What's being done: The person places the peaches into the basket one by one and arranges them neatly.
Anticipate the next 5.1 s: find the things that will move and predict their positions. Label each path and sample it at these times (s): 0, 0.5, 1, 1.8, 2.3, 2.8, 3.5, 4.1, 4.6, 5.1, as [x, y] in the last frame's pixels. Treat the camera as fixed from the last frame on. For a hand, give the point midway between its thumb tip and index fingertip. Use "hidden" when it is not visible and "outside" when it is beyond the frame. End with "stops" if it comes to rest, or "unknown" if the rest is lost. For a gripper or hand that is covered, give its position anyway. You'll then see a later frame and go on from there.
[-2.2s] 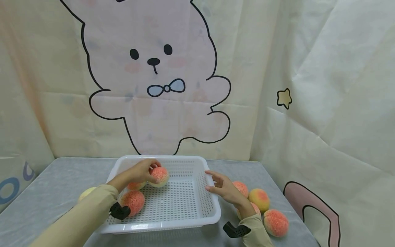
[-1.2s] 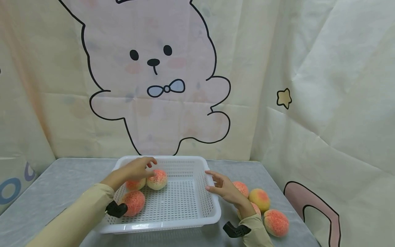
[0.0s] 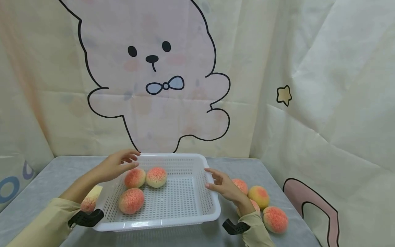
left hand: [141, 160] [118, 156] [95, 160] [91, 182] [93, 184] [94, 185] [95, 185] [96, 187] [95, 189] [95, 194]

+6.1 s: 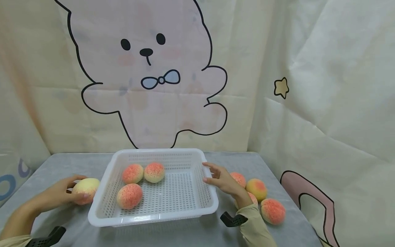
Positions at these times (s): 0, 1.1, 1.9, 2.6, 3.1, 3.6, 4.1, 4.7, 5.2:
pale yellow and pink peach: [86, 191] [87, 153] [121, 153] [141, 165] [151, 175] [154, 189] [152, 197] stops
left hand: [90, 187] [87, 151] [125, 152] [146, 165] [156, 175] [159, 190] [157, 198] stops

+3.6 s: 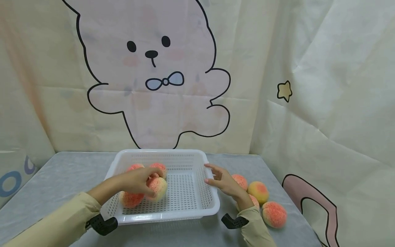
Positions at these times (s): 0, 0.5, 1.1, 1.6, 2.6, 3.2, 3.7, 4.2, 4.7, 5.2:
pale yellow and pink peach: [156, 189] [154, 197] [153, 198] [155, 199] [152, 203] stops
left hand: [161, 190] [158, 198] [159, 197] [157, 197] [149, 191] [129, 167] [115, 160] [111, 168] [114, 171] [114, 171]
right hand: [206, 173] [206, 173] [206, 173] [206, 173] [207, 173] [207, 173] [206, 173] [206, 173] [207, 173] [231, 164]

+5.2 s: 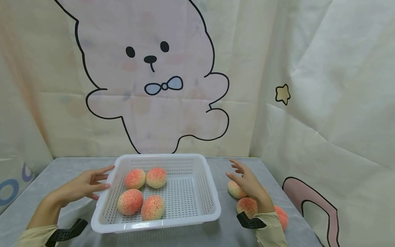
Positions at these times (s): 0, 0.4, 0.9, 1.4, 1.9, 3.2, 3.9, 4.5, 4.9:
rosy pink peach: [237, 188] [237, 188] [237, 188] [235, 189] [234, 188] [230, 166] [218, 153] [201, 151] [193, 153]
right hand: [231, 168] [241, 176] [241, 181] [238, 186] [236, 186] [231, 164] [220, 153] [204, 149] [196, 151]

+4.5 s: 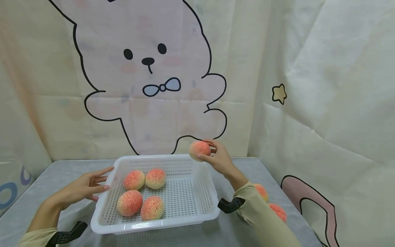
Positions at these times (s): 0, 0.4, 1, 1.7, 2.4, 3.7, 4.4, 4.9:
rosy pink peach: [200, 151] [192, 153] [183, 161] [171, 179] [166, 188] [164, 194] stops
right hand: [203, 149] [194, 152] [186, 161] [173, 178] [167, 188] [162, 186] [172, 169] [187, 161]

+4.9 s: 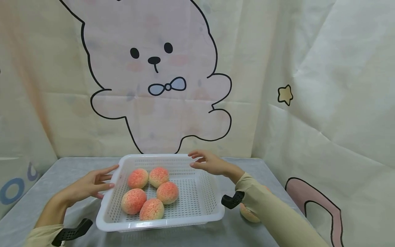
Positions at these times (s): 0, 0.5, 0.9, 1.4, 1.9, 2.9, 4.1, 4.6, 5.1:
yellow peach with red blush: [262, 195] [262, 195] [262, 195] [262, 195] [262, 195] [262, 195] [243, 171] [232, 172] [220, 170]
right hand: [191, 161] [211, 159] [229, 162] [252, 172] [261, 186] [264, 191] [245, 168] [233, 168] [220, 166]

